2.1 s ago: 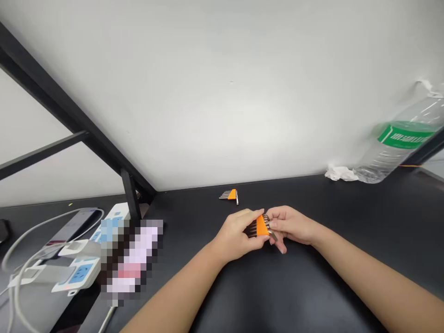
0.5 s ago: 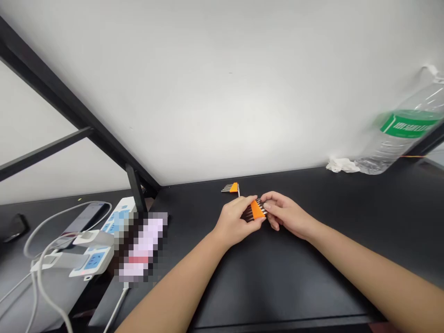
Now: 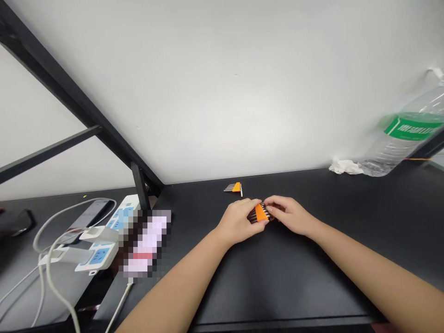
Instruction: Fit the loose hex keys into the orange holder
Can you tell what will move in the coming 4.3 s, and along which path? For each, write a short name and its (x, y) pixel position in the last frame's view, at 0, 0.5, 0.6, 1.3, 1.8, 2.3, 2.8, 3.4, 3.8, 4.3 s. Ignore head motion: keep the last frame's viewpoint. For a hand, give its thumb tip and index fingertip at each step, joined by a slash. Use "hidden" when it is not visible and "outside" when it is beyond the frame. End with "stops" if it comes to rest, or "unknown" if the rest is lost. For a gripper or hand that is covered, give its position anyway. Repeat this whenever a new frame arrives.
orange hex key holder: (261, 213) (262, 216) (264, 216) (263, 216) (265, 219) (258, 211) (254, 210) (250, 208) (255, 209) (249, 203)
largest silver hex key: hidden hidden hidden hidden hidden hidden (261, 217) (269, 212) (272, 220) (278, 233)
large silver hex key: hidden hidden hidden hidden hidden hidden hidden hidden (264, 210) (272, 201)
left hand: (264, 221)/(264, 205) (266, 225)/(269, 205) (267, 227)/(270, 205) (266, 226)/(269, 206) (269, 228)/(271, 208) (262, 218)/(260, 199) (257, 217)/(256, 205) (252, 214)/(251, 202) (258, 215)/(258, 200) (252, 210)/(251, 193)
right hand: (265, 208)/(262, 210) (267, 206)/(266, 213) (268, 206)/(269, 215) (267, 211)/(264, 214) (267, 208)/(271, 216) (264, 211)/(267, 208) (268, 219)/(265, 215) (281, 211)/(279, 210) (268, 212)/(265, 213) (284, 203)/(278, 203)

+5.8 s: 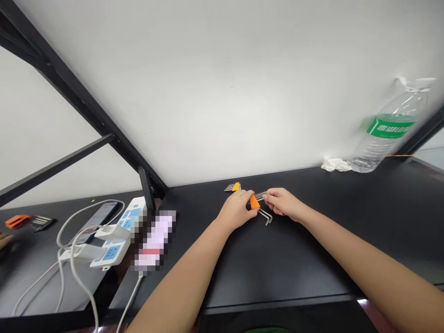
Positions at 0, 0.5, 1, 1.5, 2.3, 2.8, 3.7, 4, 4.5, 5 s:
orange hex key holder: (254, 203) (246, 200) (258, 216) (269, 229) (273, 226) (270, 219) stops
small silver hex key: hidden hidden (277, 196) (281, 197) (280, 197) (280, 195) (280, 193) (282, 191) stops
left hand: (257, 209)/(256, 196) (249, 205)/(247, 193) (261, 226)/(264, 209) (273, 239)/(278, 222) (278, 237)/(279, 219) (273, 229)/(276, 212) stops
right hand: (261, 197)/(270, 203) (275, 200)/(283, 207) (280, 192)/(276, 195) (288, 192)/(281, 188) (287, 193)/(287, 196) (290, 198)/(289, 202) (289, 195)/(289, 199) (288, 193)/(287, 192) (294, 189)/(292, 191) (291, 192)/(288, 195)

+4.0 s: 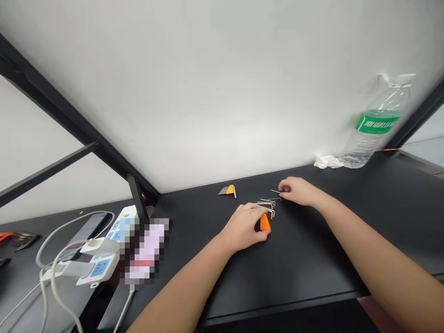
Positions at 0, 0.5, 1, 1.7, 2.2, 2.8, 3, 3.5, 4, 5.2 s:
orange hex key holder: (265, 223) (265, 223) (265, 224) (267, 228) (247, 209) (244, 203) (244, 202) (251, 207) (245, 203) (252, 208)
largest silver hex key: hidden hidden hidden hidden (260, 214) (260, 200) (259, 199) (256, 212) (249, 212) hidden
large silver hex key: (260, 216) (260, 216) (260, 216) (260, 216) (260, 216) (260, 216) (260, 216) (262, 212) (265, 208) (258, 208)
small silver hex key: (276, 191) (278, 189) (276, 191) (269, 198) hidden hidden hidden hidden hidden hidden
left hand: (268, 233)/(271, 214) (268, 233)/(271, 214) (268, 234)/(272, 215) (270, 238)/(274, 221) (249, 215)/(250, 201) (248, 209)/(246, 193) (247, 208)/(245, 192) (253, 213)/(252, 196) (244, 212)/(247, 194) (253, 215)/(254, 200)
right hand: (282, 194)/(281, 193) (288, 190)/(286, 191) (285, 192)/(283, 195) (277, 199)/(276, 202) (273, 216)/(274, 217) (268, 200)/(269, 202) (267, 199)/(269, 200) (255, 209)/(260, 214) (266, 209)/(269, 211) (266, 208)/(259, 212)

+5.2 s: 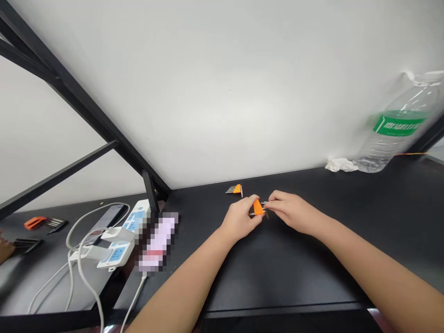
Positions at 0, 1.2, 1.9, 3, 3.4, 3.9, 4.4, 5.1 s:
left hand: (259, 215)/(261, 200) (255, 210)/(256, 195) (258, 213)/(257, 198) (259, 214)/(258, 199) (264, 219)/(263, 209) (260, 216)/(260, 201) stops
right hand: (273, 208)/(265, 212) (281, 209)/(280, 212) (274, 201)/(271, 205) (275, 202)/(268, 206) (270, 209)/(266, 215) (282, 205)/(282, 209) (277, 206)/(275, 209) (275, 204)/(268, 209)

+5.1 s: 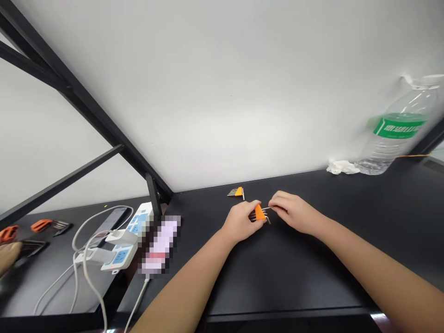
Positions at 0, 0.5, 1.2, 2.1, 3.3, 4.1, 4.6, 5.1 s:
small silver hex key: hidden hidden (280, 208) (268, 207) hidden hidden hidden hidden
small silver hex key: hidden hidden (278, 202) hidden (269, 206) (269, 208) hidden hidden
left hand: (263, 220)/(261, 203) (266, 221)/(267, 210) (265, 221)/(263, 204) (265, 220)/(264, 204) (265, 220)/(264, 203) (269, 223)/(268, 210) (267, 222)/(265, 205) (267, 222)/(265, 204)
right hand: (276, 206)/(270, 211) (271, 210)/(268, 215) (291, 210)/(290, 213) (280, 207)/(273, 211) (281, 207)/(273, 209) (276, 207)/(269, 209) (291, 206)/(291, 211) (288, 205)/(287, 210)

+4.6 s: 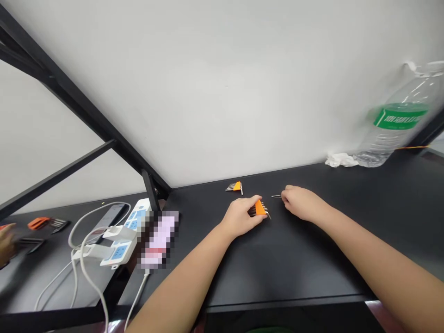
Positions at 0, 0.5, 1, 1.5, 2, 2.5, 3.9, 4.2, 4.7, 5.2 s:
thin silver hex key: (276, 196) (275, 195) (281, 196) (266, 198) (266, 199) (265, 201) hidden hidden hidden hidden
thin silver hex key: hidden (276, 201) (276, 201) hidden hidden hidden (267, 197) stops
right hand: (288, 200)/(289, 205) (286, 199)/(284, 203) (290, 199)/(290, 199) (275, 196)/(272, 202) (275, 198)/(270, 203) (268, 200)/(265, 204) (277, 196)/(276, 201) (270, 197)/(273, 203) (270, 193)/(276, 202) (270, 190)/(276, 201)

